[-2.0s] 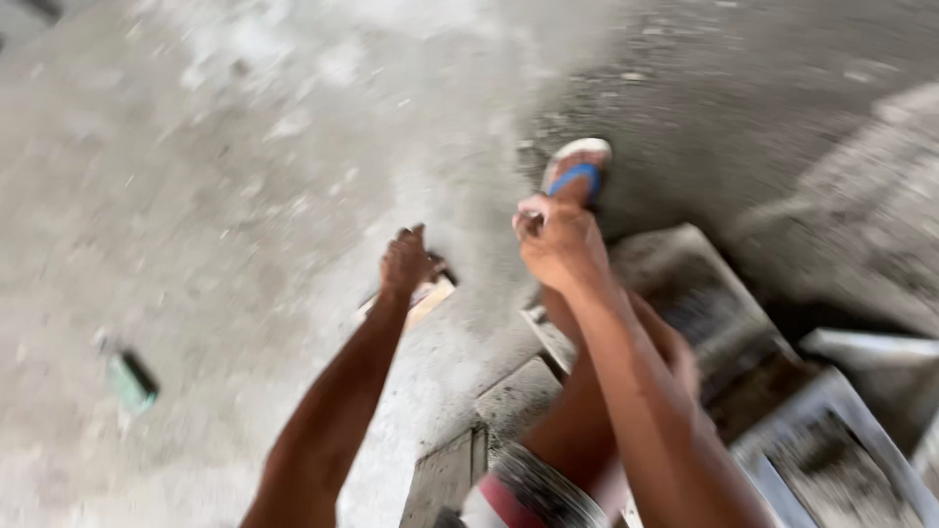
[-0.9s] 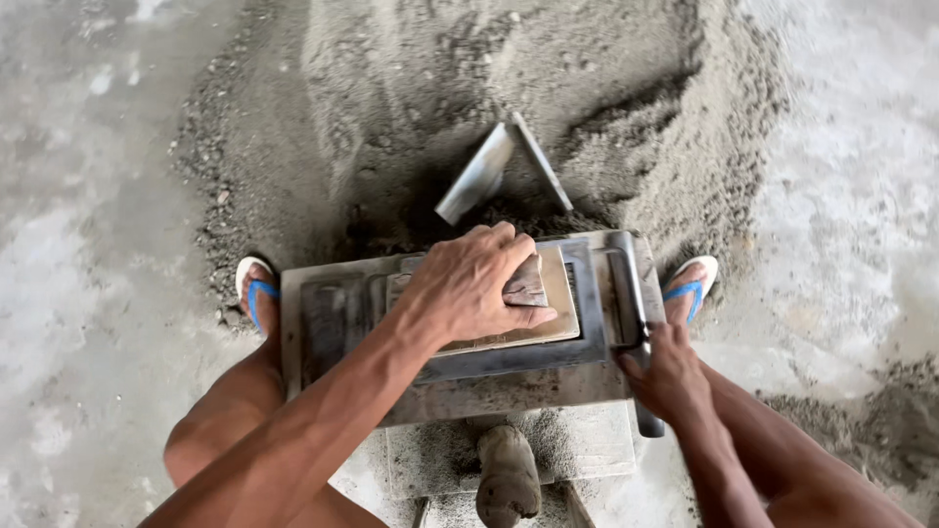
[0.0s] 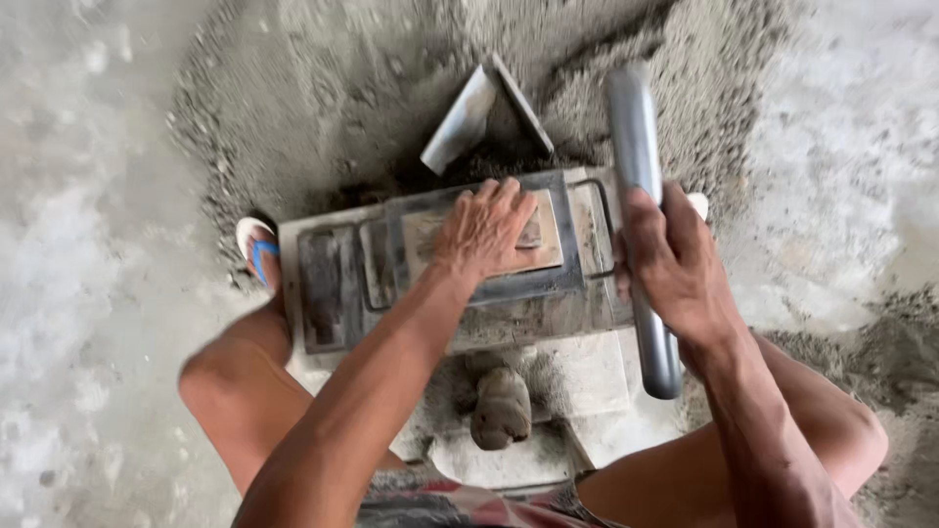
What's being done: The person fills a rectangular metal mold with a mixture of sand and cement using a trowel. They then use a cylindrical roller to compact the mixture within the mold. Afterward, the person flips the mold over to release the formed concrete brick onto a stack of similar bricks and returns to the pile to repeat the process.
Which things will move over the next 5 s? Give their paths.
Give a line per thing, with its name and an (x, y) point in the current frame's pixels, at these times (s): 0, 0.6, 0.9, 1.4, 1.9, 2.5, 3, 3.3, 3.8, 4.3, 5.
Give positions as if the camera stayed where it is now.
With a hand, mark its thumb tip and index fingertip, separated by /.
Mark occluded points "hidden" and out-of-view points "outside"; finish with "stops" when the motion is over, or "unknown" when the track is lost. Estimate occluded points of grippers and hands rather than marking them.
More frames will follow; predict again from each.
wooden tamping block with handle: (491, 235) (466, 246) (460, 251) (462, 255) (477, 248) (491, 240) (451, 245) (159, 304) (244, 460) hidden hidden
cylindrical metal roller: (644, 235) (534, 268) (537, 233) (550, 264) (527, 336) (606, 279) (594, 254) stops
left hand: (546, 267)/(518, 220) (441, 303)/(424, 226) (437, 310)/(414, 235) (439, 319)/(416, 238) (448, 307)/(425, 233) (510, 283)/(487, 227) (484, 263)/(469, 225) (238, 309)/(198, 264) (287, 454)/(258, 442) (414, 233)/(410, 198) (804, 285)/(830, 255)
right hand: (629, 198)/(610, 249) (483, 243)/(489, 267) (480, 236)/(483, 258) (481, 299)/(486, 325) (503, 285)/(494, 331) (595, 258)/(607, 268) (529, 272)/(506, 209) (232, 286)/(195, 248) (237, 445)/(225, 426) (521, 255)/(514, 237) (868, 268)/(877, 256)

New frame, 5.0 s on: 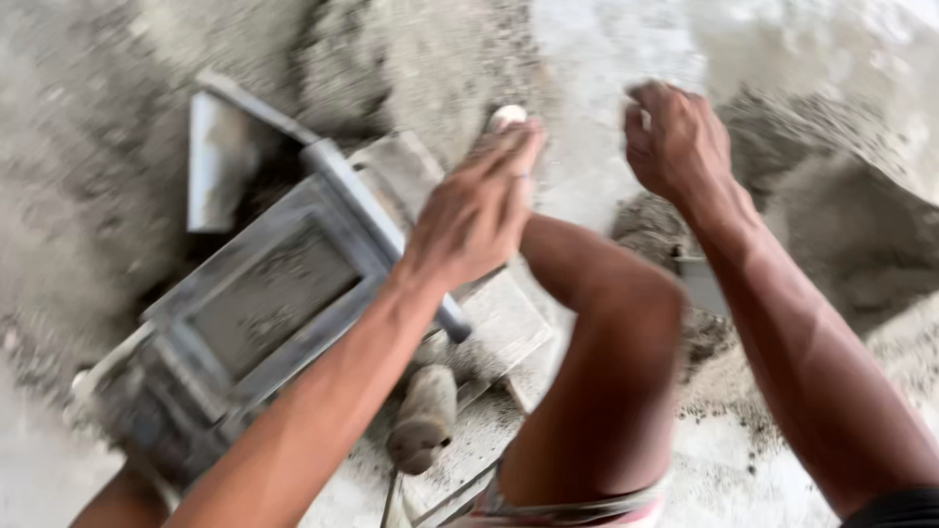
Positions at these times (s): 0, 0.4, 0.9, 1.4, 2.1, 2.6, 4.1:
flat metal scraper trowel: (701, 285) (655, 328) (636, 347) (735, 319) (352, 272) (110, 327) (218, 272)
left hand: (530, 191)/(545, 142) (819, 261)/(760, 271) (741, 279)/(715, 273) (843, 226)/(802, 220) (160, 277)/(188, 231) (109, 387)/(100, 336) (143, 354)/(137, 307)
right hand: (625, 119)/(630, 102) (699, 309)/(698, 318) (605, 339)/(603, 333) (704, 323)/(714, 339) (436, 263)/(460, 264) (341, 257)/(358, 250) (334, 255)/(371, 224)

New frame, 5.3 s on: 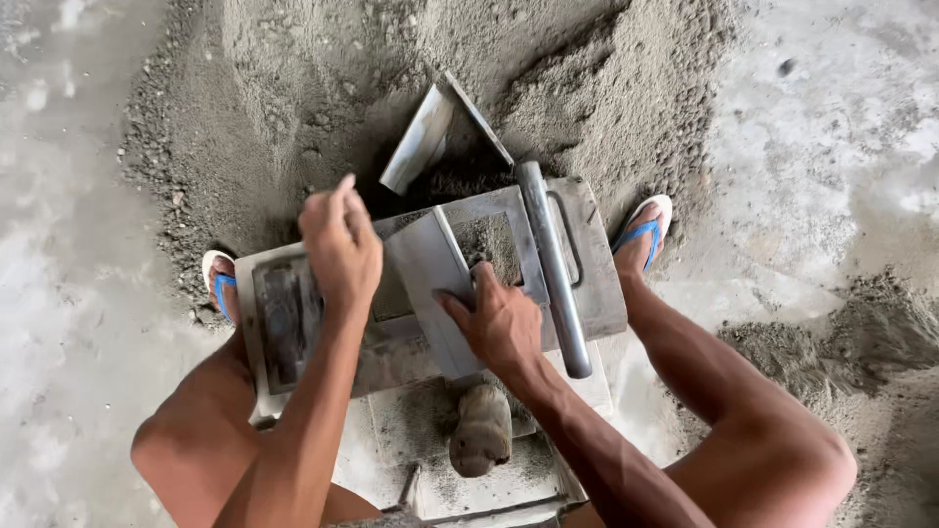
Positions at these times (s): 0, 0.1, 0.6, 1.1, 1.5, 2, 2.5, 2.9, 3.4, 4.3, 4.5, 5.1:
flat metal scraper trowel: (437, 290) (497, 278) (561, 233) (497, 256) (401, 299) (627, 263) (734, 389) (744, 402) stops
metal press lid with dark handle: (288, 323) (288, 323) (288, 323) (288, 323) (288, 323) (288, 323) (288, 323) (288, 323) (288, 323) (258, 323) (335, 284) (445, 265)
left hand: (357, 218)/(355, 196) (343, 263)/(338, 232) (357, 282)/(349, 242) (329, 297)/(326, 255) (263, 301)/(263, 251) (527, 227)/(539, 185) (818, 351)/(794, 342) (762, 321)/(753, 312) (574, 280)/(581, 268) (260, 304)/(201, 300) (338, 291)/(302, 274) (471, 292)/(448, 258)
right hand: (450, 314)/(486, 296) (494, 292)/(533, 279) (526, 247)/(561, 219) (439, 289)/(487, 283) (361, 327)/(394, 291) (653, 257)/(679, 230) (794, 407)/(812, 401) (748, 399)/(768, 377) (614, 266)/(609, 252) (593, 282)/(599, 275) (595, 282)/(584, 288) (574, 264)/(575, 264)

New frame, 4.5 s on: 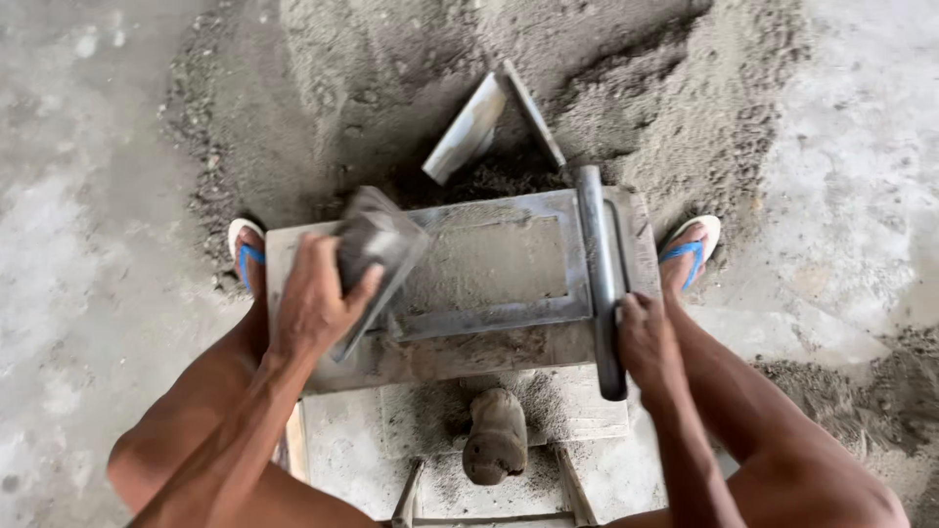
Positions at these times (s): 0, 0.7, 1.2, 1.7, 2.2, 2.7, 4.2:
cylindrical metal roller: (600, 282) (597, 282) (583, 264) (487, 314) (510, 330) (513, 337) (628, 267)
metal press lid with dark handle: (374, 267) (486, 262) (481, 253) (452, 268) (467, 266) (463, 272) (481, 283)
left hand: (382, 278)/(347, 254) (516, 295)/(495, 257) (523, 296)/(497, 227) (448, 330)/(425, 244) (448, 323)/(424, 239) (449, 333)/(419, 246) (342, 244)/(348, 249)
right hand: (649, 303)/(631, 306) (629, 281)/(626, 279) (559, 250)/(583, 229) (439, 305)/(471, 310) (465, 276)/(472, 331) (468, 295)/(480, 331) (579, 209)/(579, 222)

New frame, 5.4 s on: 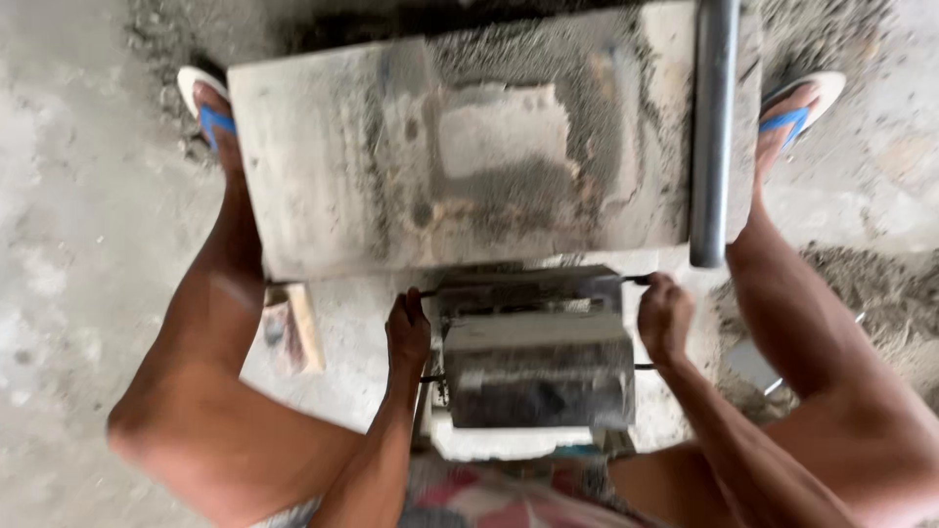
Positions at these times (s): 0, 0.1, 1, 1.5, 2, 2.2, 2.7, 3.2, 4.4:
metal press lid with dark handle: (540, 393) (544, 399) (565, 375) (322, 151) (311, 161) stops
rectangular metal mold with handles: (528, 301) (531, 293) (506, 305) stops
fresh concrete brick: (537, 349) (542, 344) (528, 364) (528, 364) (528, 364) (528, 364) (537, 323) hidden hidden
left hand: (412, 296)/(419, 323) (423, 279)/(429, 303) (594, 476)/(577, 390) (341, 196)/(277, 189) (343, 254)/(353, 249) (389, 328)/(437, 336) (396, 280)/(434, 282) unknown
right hand: (658, 285)/(636, 300) (645, 275)/(630, 282) (684, 454)/(673, 400) (324, 165)/(279, 90) (615, 243)/(592, 211) (731, 342)/(707, 331) (650, 294)/(613, 295) unknown

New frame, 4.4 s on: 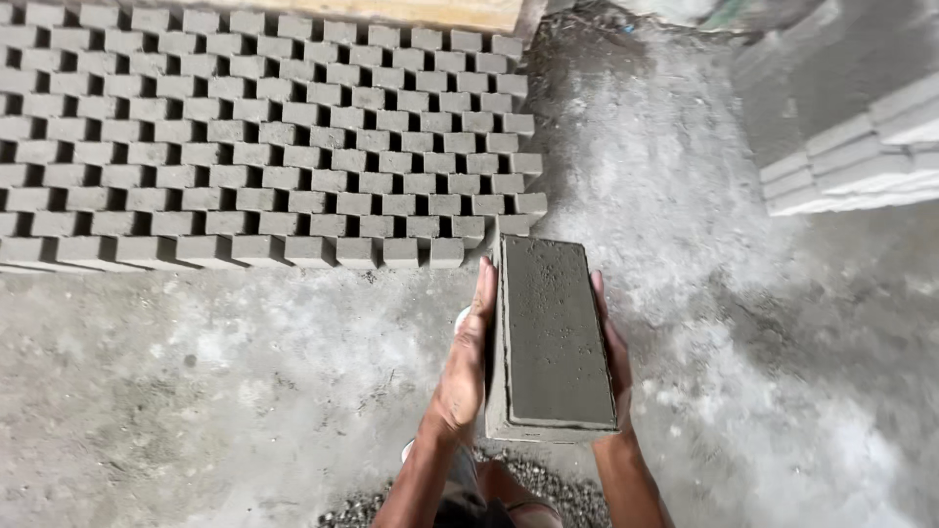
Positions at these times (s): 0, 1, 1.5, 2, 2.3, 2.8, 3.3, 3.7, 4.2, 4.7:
fresh concrete brick: (552, 334) (499, 257) (505, 270) (499, 251) (499, 251) hidden hidden hidden hidden hidden
black rectangular base plate: hidden (502, 281) (506, 293) (505, 284) (510, 265) (451, 344) outside outside outside outside
left hand: (468, 321)/(489, 272) (481, 265)/(480, 258) (482, 280)/(484, 283) (489, 286)/(486, 283) (480, 250)/(488, 250) (339, 388)/(349, 395) outside outside outside outside
right hand: (611, 345)/(606, 301) (514, 251)/(505, 246) (514, 255)/(506, 252) (507, 269)/(505, 283) (525, 233)/(529, 240) (504, 330)/(522, 293) outside outside outside outside

